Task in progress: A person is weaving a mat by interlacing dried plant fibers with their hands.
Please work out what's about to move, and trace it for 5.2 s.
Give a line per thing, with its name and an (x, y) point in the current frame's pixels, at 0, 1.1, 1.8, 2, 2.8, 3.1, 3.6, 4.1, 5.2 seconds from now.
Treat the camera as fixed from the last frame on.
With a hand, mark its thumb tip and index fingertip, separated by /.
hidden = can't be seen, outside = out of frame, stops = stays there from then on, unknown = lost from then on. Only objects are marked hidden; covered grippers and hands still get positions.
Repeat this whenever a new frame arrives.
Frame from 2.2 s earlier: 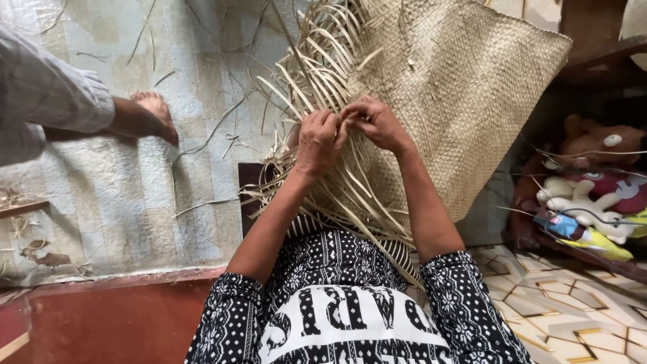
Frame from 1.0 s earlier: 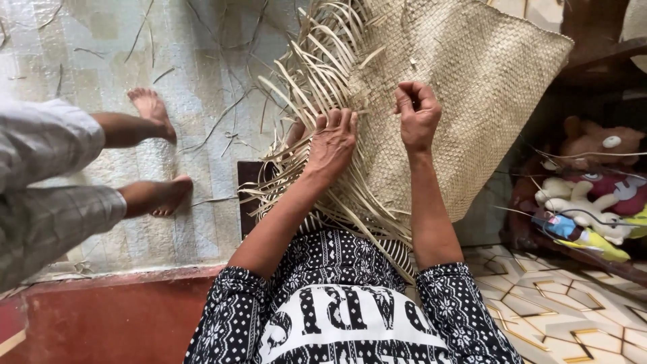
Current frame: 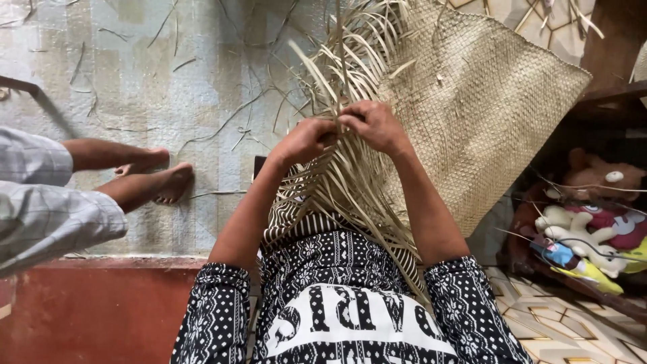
left hand: (330, 144)/(336, 140) (347, 138)/(348, 138) (346, 138)/(345, 140) (346, 138)/(350, 137) (350, 131)/(350, 136) (348, 128)/(348, 137) (353, 135)/(347, 137) (350, 133)/(349, 138) (360, 129)/(357, 135)
right hand: (342, 119)/(343, 119) (354, 150)/(365, 166) (356, 116)/(358, 112) (347, 132)/(348, 125) (357, 140)/(363, 139) (360, 144)/(365, 156) (357, 115)/(362, 127) (352, 137)/(357, 134) (358, 144)/(363, 144)

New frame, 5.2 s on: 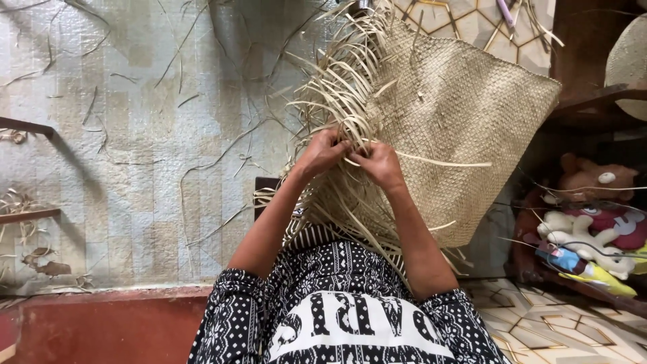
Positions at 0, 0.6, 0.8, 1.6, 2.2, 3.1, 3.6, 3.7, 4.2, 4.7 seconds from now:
left hand: (352, 147)/(349, 153) (350, 150)/(350, 150) (349, 145)/(351, 150) (354, 151)/(352, 153) (353, 143)/(350, 148) (358, 142)/(357, 145) (359, 141)/(354, 133) (357, 141)/(353, 132) (355, 143)/(356, 121) (358, 143)/(360, 131)
right hand: (351, 161)/(357, 160) (347, 142)/(353, 137) (349, 156)/(356, 154) (348, 128)/(357, 120) (358, 141)/(365, 147) (351, 152)/(357, 146) (361, 154)/(368, 153) (362, 156)/(371, 157) (367, 149)/(368, 146) (359, 135)/(360, 134)

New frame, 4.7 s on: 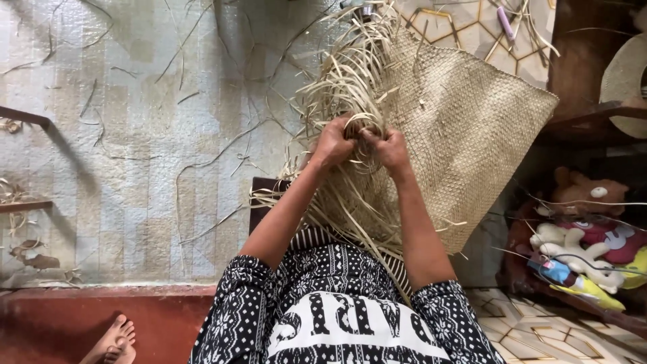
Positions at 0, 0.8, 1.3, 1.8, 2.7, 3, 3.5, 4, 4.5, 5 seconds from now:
woven straw mat with loose fiber ends: (431, 134) (430, 136) (429, 134) (431, 136) (436, 133) (433, 135) (446, 131) (437, 135) (435, 134) (442, 131)
left hand: (360, 143)/(363, 132) (362, 138)/(360, 134) (357, 138)/(357, 134) (364, 138)/(358, 133) (365, 138)/(358, 131) (354, 133)/(353, 129) (251, 2)/(250, 14) (378, 170)/(381, 160) (372, 152)/(376, 147) (359, 137)/(366, 132)
right hand: (362, 135)/(363, 135) (360, 147)/(365, 150) (364, 142)/(368, 140) (384, 133)/(398, 131) (374, 156)/(395, 131) (355, 196)/(372, 158) (394, 239)/(394, 250) (384, 142)/(376, 134) (367, 135)/(364, 132) (369, 133)/(371, 136)

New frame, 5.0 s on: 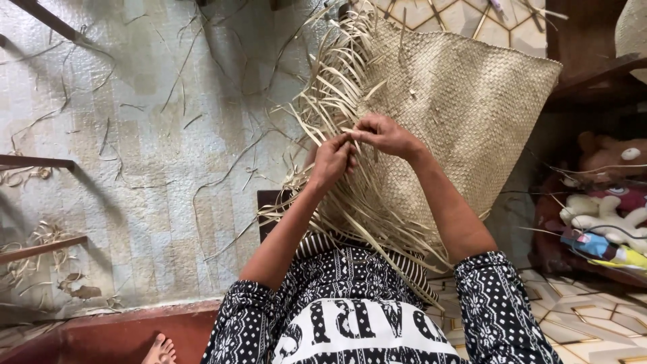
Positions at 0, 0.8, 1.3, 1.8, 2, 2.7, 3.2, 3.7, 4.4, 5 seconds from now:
woven straw mat with loose fiber ends: (428, 123) (421, 128) (417, 127) (416, 126) (413, 127) (417, 122) (421, 120) (419, 121) (415, 124) (412, 128)
long dried fiber strip: hidden (406, 109) (286, 170) (231, 207) (234, 200) (328, 150) (329, 147) (330, 146) (311, 155) (262, 181)
left hand: (346, 142)/(353, 136) (348, 149)/(343, 133) (237, 205)/(240, 203) (112, 300)/(113, 296) (113, 282)/(104, 289) (327, 155)/(323, 164) (323, 153)/(323, 158) (324, 151)/(324, 159) (291, 167)/(293, 167) (200, 215)/(201, 214)
right hand: (353, 138)/(357, 139) (385, 121)/(374, 107) (346, 136)/(345, 131) (344, 133)/(344, 129) (346, 131)/(345, 126) (323, 186)/(323, 188) (313, 187)/(318, 187) stops

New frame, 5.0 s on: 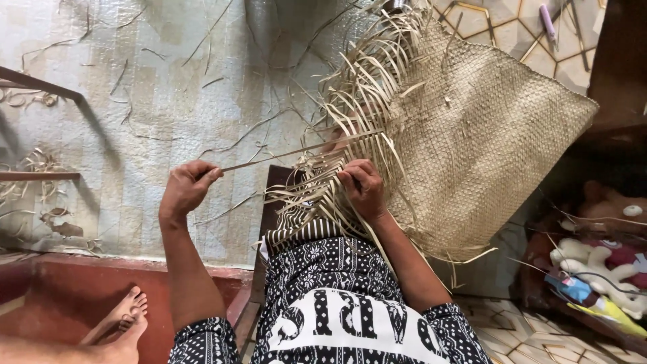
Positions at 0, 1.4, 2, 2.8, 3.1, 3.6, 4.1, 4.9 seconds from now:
long dried fiber strip: (288, 154) (299, 123) hidden hidden hidden hidden hidden hidden
left hand: (220, 173)/(220, 172) (344, 174)/(342, 177) (282, 155)/(274, 155) (352, 154)/(360, 150) (349, 154)/(359, 150) (363, 149)/(365, 151) (362, 146)/(366, 150) (360, 144)/(362, 152)
right hand: (340, 171)/(342, 174) (338, 193)/(337, 188) (340, 198)/(336, 191) (357, 134)/(359, 136) (365, 140)/(365, 142) (368, 165)/(375, 178) (371, 151)/(370, 151) (361, 151)/(365, 149)

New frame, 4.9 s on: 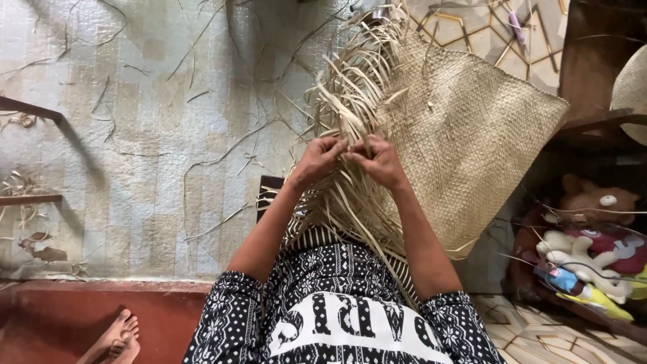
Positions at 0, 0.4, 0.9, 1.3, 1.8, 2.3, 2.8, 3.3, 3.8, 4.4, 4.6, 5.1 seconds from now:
left hand: (345, 150)/(347, 158) (353, 148)/(350, 153) (353, 147)/(352, 153) (357, 152)/(356, 156) (353, 144)/(352, 154) (355, 148)/(353, 155) (359, 150)/(355, 155) (358, 144)/(357, 153) (362, 147)/(361, 151) (357, 146)/(362, 147) stops
right hand: (346, 157)/(350, 154) (355, 167)/(361, 169) (355, 165)/(359, 164) (353, 130)/(356, 139) (355, 149)/(362, 151) (360, 155)/(366, 169) (353, 118)/(364, 121) (357, 155)/(361, 153) (357, 152)/(363, 158) (353, 142)/(361, 140) (357, 150)/(364, 148) (362, 151)/(367, 158)

